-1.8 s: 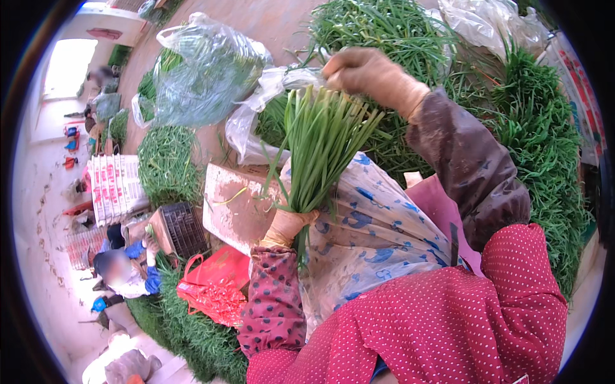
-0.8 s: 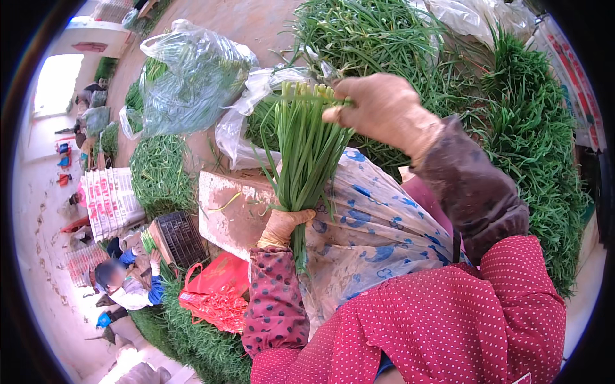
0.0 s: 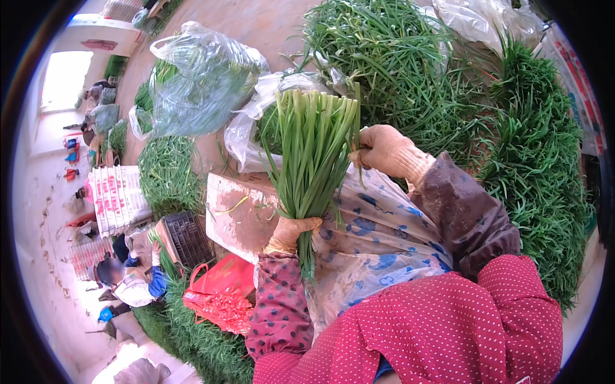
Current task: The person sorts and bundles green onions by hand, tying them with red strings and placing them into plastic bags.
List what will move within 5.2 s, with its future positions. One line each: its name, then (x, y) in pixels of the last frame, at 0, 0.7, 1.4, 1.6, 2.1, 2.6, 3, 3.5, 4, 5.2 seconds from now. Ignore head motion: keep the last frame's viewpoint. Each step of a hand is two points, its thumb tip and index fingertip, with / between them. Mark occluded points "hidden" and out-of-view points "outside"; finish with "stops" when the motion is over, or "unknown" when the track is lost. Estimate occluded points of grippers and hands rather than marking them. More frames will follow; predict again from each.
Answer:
bunch of green onions: (311, 163) (310, 165) (318, 163) (321, 164) (322, 174) (314, 185) (314, 189) (311, 191) (311, 189) (304, 188)
left hand: (320, 221)/(317, 201) (323, 220)/(319, 203) (323, 224)/(321, 201) (322, 225)/(320, 198) (320, 237)/(322, 212) (316, 247)/(321, 224) (317, 246)/(325, 230) (316, 247)/(324, 234) (315, 246)/(324, 233) (313, 248)/(326, 241)
right hand: (355, 161)/(360, 157) (344, 126)/(345, 103) (341, 136)/(345, 128) (356, 120)/(356, 116) (440, 74)/(438, 61) (320, 118)/(316, 111) (373, 133)/(371, 125) (409, 88)/(409, 79) (382, 125)/(380, 122) (358, 131)/(352, 137)

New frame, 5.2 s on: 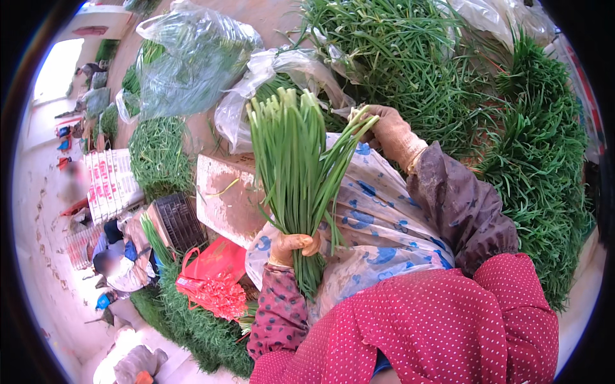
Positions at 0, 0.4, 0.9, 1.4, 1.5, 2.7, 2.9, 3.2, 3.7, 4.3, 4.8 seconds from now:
bunch of green onions: (296, 173) (297, 169) (319, 161) (336, 173) (338, 174) (328, 174) (330, 180) (349, 30) (252, 162) (276, 250) (261, 233)
left hand: (306, 238)/(319, 230) (308, 232)/(323, 222) (328, 231)/(323, 199) (330, 236)/(330, 204) (331, 238)/(330, 206) (349, 192)/(296, 152) (351, 197)/(298, 143) (282, 212)/(226, 184) (217, 255)/(185, 152) (234, 236)/(262, 182) (218, 224)/(215, 199)
right hand: (357, 113)/(350, 119) (406, 117)/(404, 114) (384, 116)/(325, 97) (376, 117)/(329, 96) (377, 118)/(327, 95) (325, 187)/(298, 137) (310, 177)/(299, 142) outside (172, 129)/(152, 114) (196, 224)/(189, 219) (170, 186)/(178, 159)

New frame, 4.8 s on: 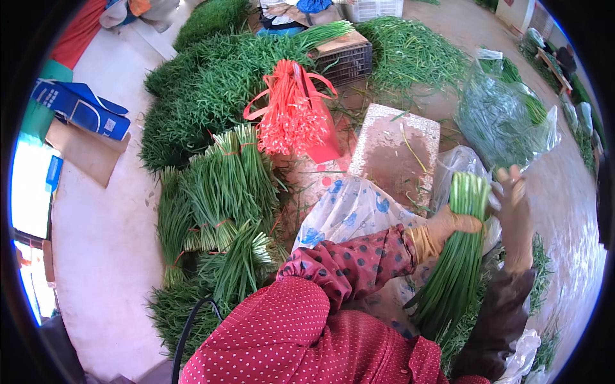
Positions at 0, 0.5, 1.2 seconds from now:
bunch of green onions: (457, 254) (438, 234) (428, 247)
left hand: (478, 224)/(484, 214) (445, 219)/(444, 194) (271, 97)/(269, 104)
right hand: (509, 184)/(504, 174) (427, 243)/(440, 220) (420, 254)/(428, 231)

